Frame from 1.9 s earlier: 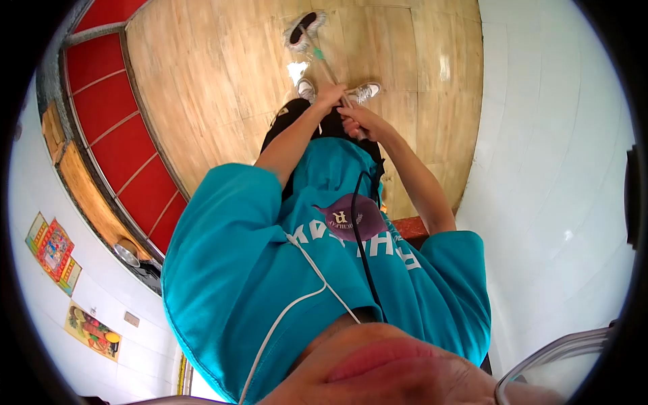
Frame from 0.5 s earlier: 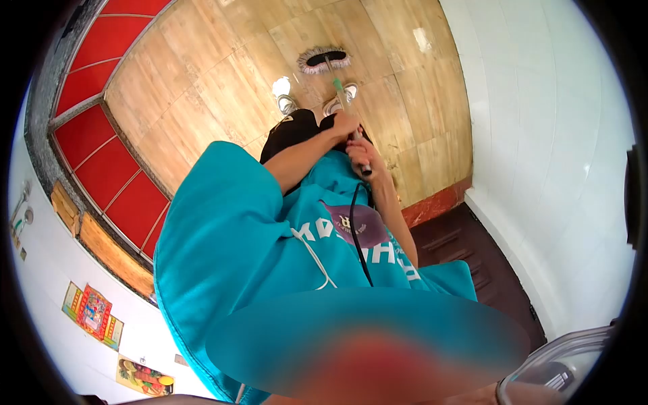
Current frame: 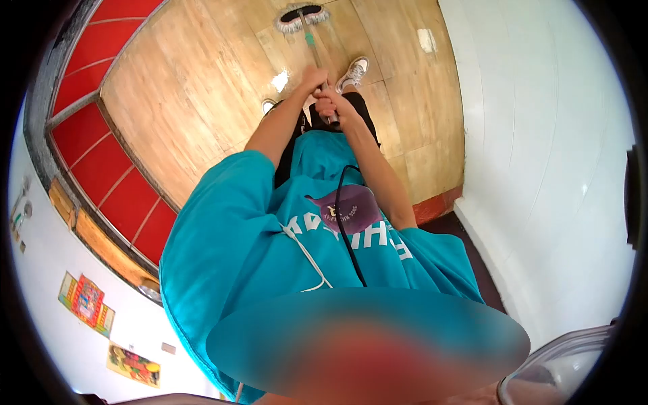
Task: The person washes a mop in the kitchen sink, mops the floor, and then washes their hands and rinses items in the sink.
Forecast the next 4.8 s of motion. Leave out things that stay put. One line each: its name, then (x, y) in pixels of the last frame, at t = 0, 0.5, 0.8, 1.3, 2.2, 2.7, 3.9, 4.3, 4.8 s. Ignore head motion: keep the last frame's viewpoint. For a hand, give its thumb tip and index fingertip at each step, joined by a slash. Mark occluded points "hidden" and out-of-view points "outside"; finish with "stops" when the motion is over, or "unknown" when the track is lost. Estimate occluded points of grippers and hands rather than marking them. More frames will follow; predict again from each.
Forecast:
flat mop with metal handle and green collar: (310, 40) (337, 3) (327, 17) (279, 94) (368, 113) (428, 115) (479, 121) (485, 69) (490, 50)
left hand: (327, 72)/(326, 78) (361, 35)/(363, 41) (353, 48)/(355, 53) (315, 106)/(316, 110) (393, 131)/(393, 134) (440, 134)/(438, 137) (477, 156)/(473, 155) (484, 105)/(482, 107) (483, 89)/(479, 89)
right hand: (318, 92)/(320, 94) (370, 39)/(375, 48) (361, 53)/(370, 68) (321, 124)/(327, 136) (422, 159)/(421, 165) (462, 158)/(460, 164) (505, 178)/(500, 182) (500, 122)/(496, 124) (509, 108)/(504, 105)

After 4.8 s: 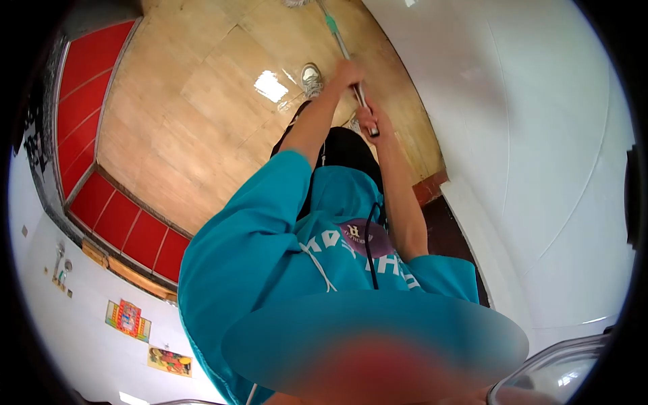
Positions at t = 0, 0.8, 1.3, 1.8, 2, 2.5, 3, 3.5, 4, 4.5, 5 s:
flat mop with metal handle and green collar: (332, 24) (392, 127) (356, 138) (270, 189) (263, 198) (286, 185) (372, 151) (420, 135) (400, 146) (377, 197) (380, 171)
left hand: (358, 74)/(354, 76) (403, 166)/(399, 161) (384, 159)/(382, 163) (307, 180)/(313, 183) (296, 190)/(300, 190) (325, 178)/(327, 179) (395, 163)/(396, 165) (413, 168)/(411, 170) (374, 176)/(372, 177) (359, 219)/(356, 220) (370, 192)/(368, 194)
right hand: (369, 97)/(360, 97) (417, 194)/(411, 196) (386, 186)/(384, 194) (312, 210)/(318, 216) (302, 215)/(307, 217) (334, 203)/(335, 206) (406, 193)/(404, 197) (417, 191)/(410, 192) (377, 202)/(371, 202) (358, 241)/(352, 238) (372, 215)/(366, 219)

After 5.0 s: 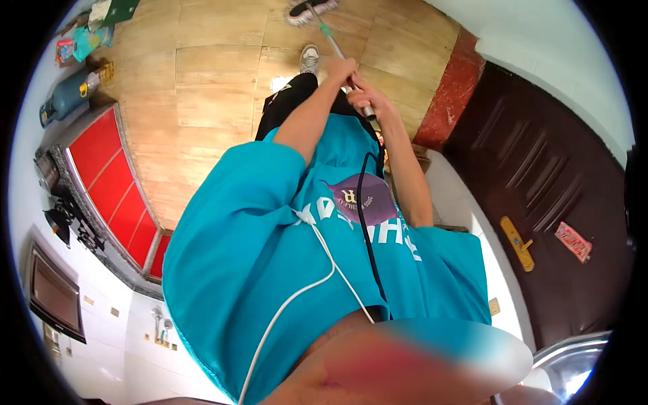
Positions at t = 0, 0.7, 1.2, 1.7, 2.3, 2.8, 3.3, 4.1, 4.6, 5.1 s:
flat mop with metal handle and green collar: (326, 31) (322, 25) (428, 58) (380, 56) (399, 48) (448, 26) outside (437, 6) (434, 43) (391, 125)
left hand: (353, 66)/(353, 70) (353, 51)/(350, 56) (449, 76)/(447, 78) (410, 68)/(411, 69) (433, 57)/(434, 61) (472, 38)/(472, 42) (405, 0)/(407, 5) (461, 23)/(460, 27) (453, 40)/(454, 40) (407, 99)/(410, 98)
right hand: (355, 76)/(351, 86) (370, 67)/(370, 75) (477, 95)/(477, 101) (432, 87)/(438, 98) (466, 72)/(470, 77) (503, 54)/(509, 59) (431, 8)/(439, 17) (498, 36)/(503, 44) (485, 63)/(493, 64) (436, 118)/(440, 119)

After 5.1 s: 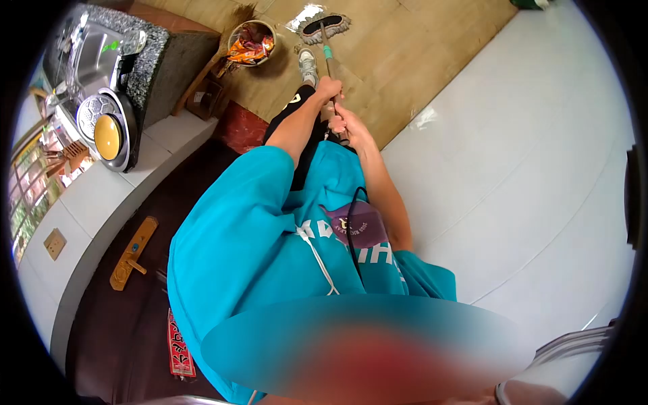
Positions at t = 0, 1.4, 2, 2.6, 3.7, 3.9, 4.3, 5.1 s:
flat mop with metal handle and green collar: (328, 53) outside outside outside (314, 54) (288, 68) (310, 105) (370, 64)
left hand: (339, 83)/(338, 88) (349, 8)/(351, 11) outside outside (322, 95)/(322, 101) (305, 107)/(306, 110) (327, 142)/(328, 145) (357, 102)/(354, 104)
right hand: (336, 101)/(328, 107) (348, 10)/(354, 17) outside outside (312, 107)/(310, 119) (295, 120)/(293, 133) (324, 162)/(321, 170) (354, 118)/(347, 121)

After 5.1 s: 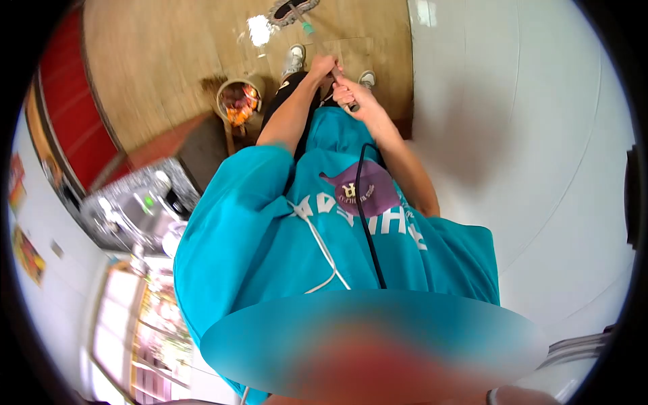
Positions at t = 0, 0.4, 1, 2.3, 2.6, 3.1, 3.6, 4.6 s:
flat mop with metal handle and green collar: (307, 28) (329, 39) (336, 115) (404, 55) (381, 82) (311, 143) (324, 149) (258, 161)
left hand: (338, 60)/(338, 64) (341, 85)/(338, 87) (332, 167)/(328, 166) (392, 91)/(390, 90) (356, 113)/(354, 111) (276, 167)/(275, 166) (294, 162)/(290, 159) (229, 169)/(228, 168)
right hand: (341, 77)/(338, 85) (336, 103)/(330, 107) (331, 194)/(324, 195) (397, 106)/(395, 105) (357, 134)/(355, 134) (277, 196)/(277, 194) (295, 186)/(297, 184) (223, 199)/(229, 197)

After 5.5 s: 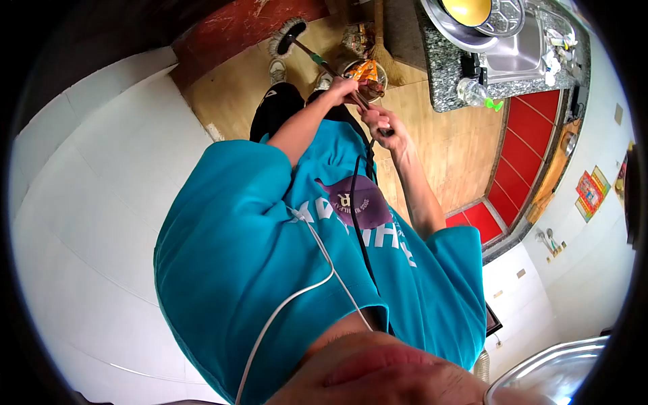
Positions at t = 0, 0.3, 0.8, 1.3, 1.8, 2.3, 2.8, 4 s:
flat mop with metal handle and green collar: (318, 60) (351, 67) (342, 60) (347, 53) (372, 56) stops
left hand: (355, 89)/(360, 86) (376, 97)/(383, 91) (379, 79)/(382, 84) (394, 61)/(395, 70) (395, 106)/(390, 95) (394, 137)/(395, 129) (441, 171)/(445, 164) (525, 68)/(523, 70)
right hand: (372, 105)/(361, 108) (388, 112)/(378, 115) (409, 102)/(398, 102) (440, 74)/(431, 66) (414, 131)/(407, 125) (408, 163)/(405, 157) (434, 194)/(432, 189) (532, 79)/(533, 73)

